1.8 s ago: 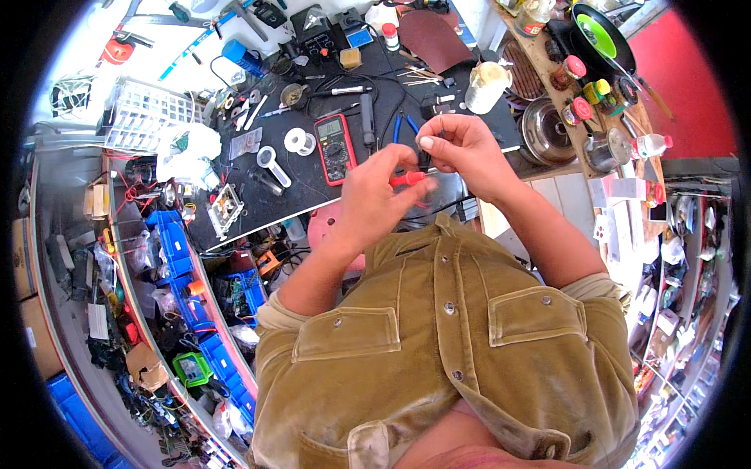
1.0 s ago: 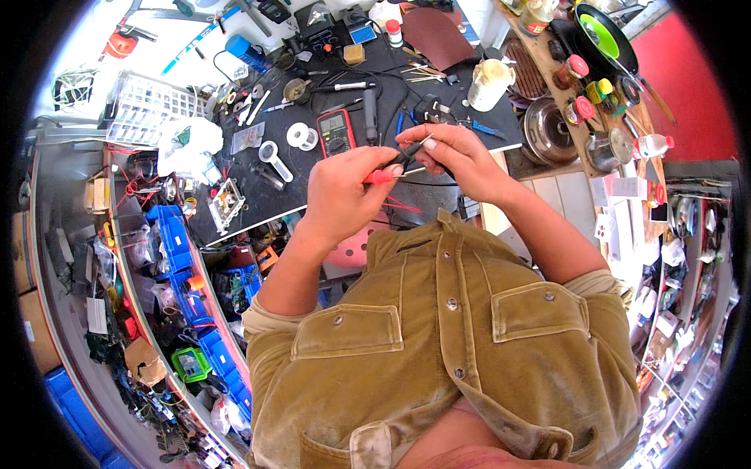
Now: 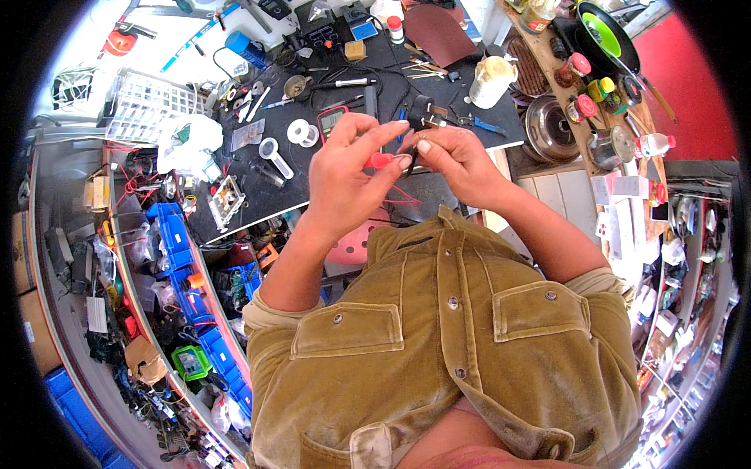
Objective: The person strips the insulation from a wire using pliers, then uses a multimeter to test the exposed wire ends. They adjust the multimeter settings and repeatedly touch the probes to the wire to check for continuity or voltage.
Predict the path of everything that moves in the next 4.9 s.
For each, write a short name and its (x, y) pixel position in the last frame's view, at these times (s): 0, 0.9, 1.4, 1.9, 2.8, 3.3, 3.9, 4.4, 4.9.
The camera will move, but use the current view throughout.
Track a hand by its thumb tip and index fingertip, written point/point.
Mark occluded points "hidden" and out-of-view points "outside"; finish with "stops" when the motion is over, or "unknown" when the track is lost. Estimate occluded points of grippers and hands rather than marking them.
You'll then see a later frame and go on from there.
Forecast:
red multimeter probe: (381, 161) (390, 179) (300, 117) (378, 146) (380, 163) (384, 139) (390, 181) (390, 176) (390, 169)
black multimeter probe: (412, 161) (411, 159) (436, 201) (422, 243) (421, 249) (421, 242) (428, 191) (453, 162) (431, 166)
black power cord with plug: (422, 131) (428, 152) (421, 145) (384, 192) (382, 197) (385, 190) (427, 172) (442, 176) (426, 166)
left hand: (401, 160)/(400, 130) (415, 166)/(412, 144) (309, 128)/(336, 117) (356, 139)/(389, 140) (354, 156)/(385, 158) (359, 130)/(390, 122) (418, 205)/(403, 188) (399, 183)/(400, 180) (408, 174)/(406, 171)
right hand: (419, 145)/(407, 154) (423, 149)/(402, 167) (431, 170)/(429, 192) (404, 220)/(412, 233) (401, 227)/(410, 239) (403, 217)/(411, 229) (425, 152)/(417, 181) (443, 121)/(425, 138) (422, 124)/(407, 141)

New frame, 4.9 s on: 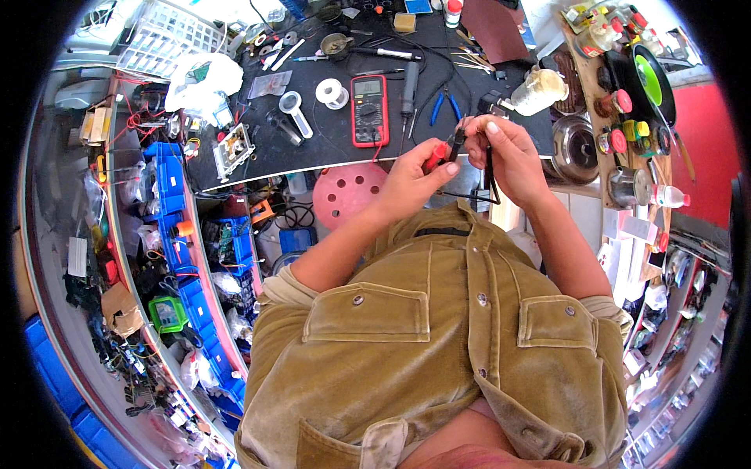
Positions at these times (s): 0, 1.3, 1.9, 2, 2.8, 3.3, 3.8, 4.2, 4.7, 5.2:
red multimeter probe: (437, 156) (412, 140) (423, 167) (412, 169) (233, 78) (277, 94) stops
black multimeter probe: (487, 166) (440, 156) (446, 142) (436, 140) hidden hidden hidden hidden hidden hidden
black power cord with plug: (479, 164) (432, 162) (446, 175) (443, 177) (501, 192) (487, 217) (479, 214) (483, 219) (474, 214) (476, 222)
left hand: (456, 166)/(452, 162) (417, 146)/(426, 148) (426, 173)/(422, 163) (413, 169)/(410, 163) (245, 74)/(239, 74) (362, 117)/(364, 110) (369, 115)/(373, 113) (362, 111)/(367, 107) (357, 130)/(355, 122) (375, 121)/(372, 113)
right hand: (489, 122)/(468, 134) (457, 120)/(447, 135) (464, 121)/(447, 132) (471, 121)/(449, 130) (584, 168)/(564, 163) (557, 195)/(540, 192) (549, 188)/(530, 188) (553, 199)/(536, 197) (540, 186)/(522, 188) (537, 194)/(521, 197)

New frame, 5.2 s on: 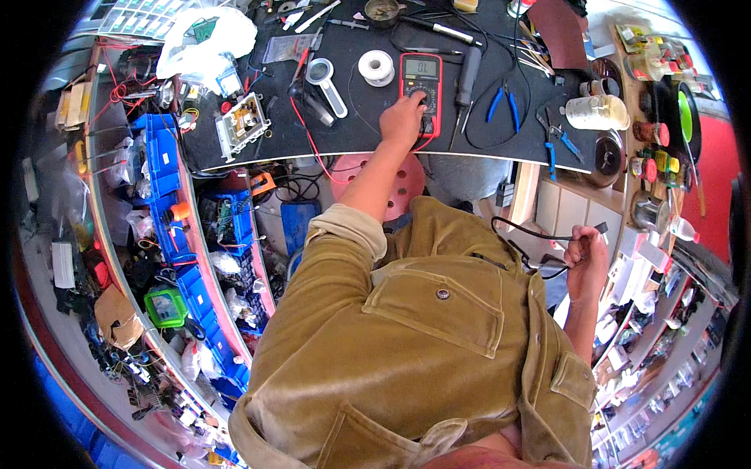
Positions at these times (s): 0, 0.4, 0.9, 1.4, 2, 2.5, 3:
black power cord with plug: (536, 246) (538, 240) (534, 236) (534, 238) (535, 252) (563, 295) (553, 332)
left hand: (425, 108)/(422, 98) (427, 108)/(421, 99) (429, 105)/(414, 104) (423, 105)/(413, 98) (421, 108)/(411, 97) (443, 150)/(443, 135) (557, 210)/(561, 205)
right hand: (599, 233)/(583, 232) (599, 228)/(583, 229) (593, 222)/(577, 222) (594, 226)/(577, 227) (595, 243)/(579, 242) (581, 289)/(575, 289) (567, 330)/(567, 326)

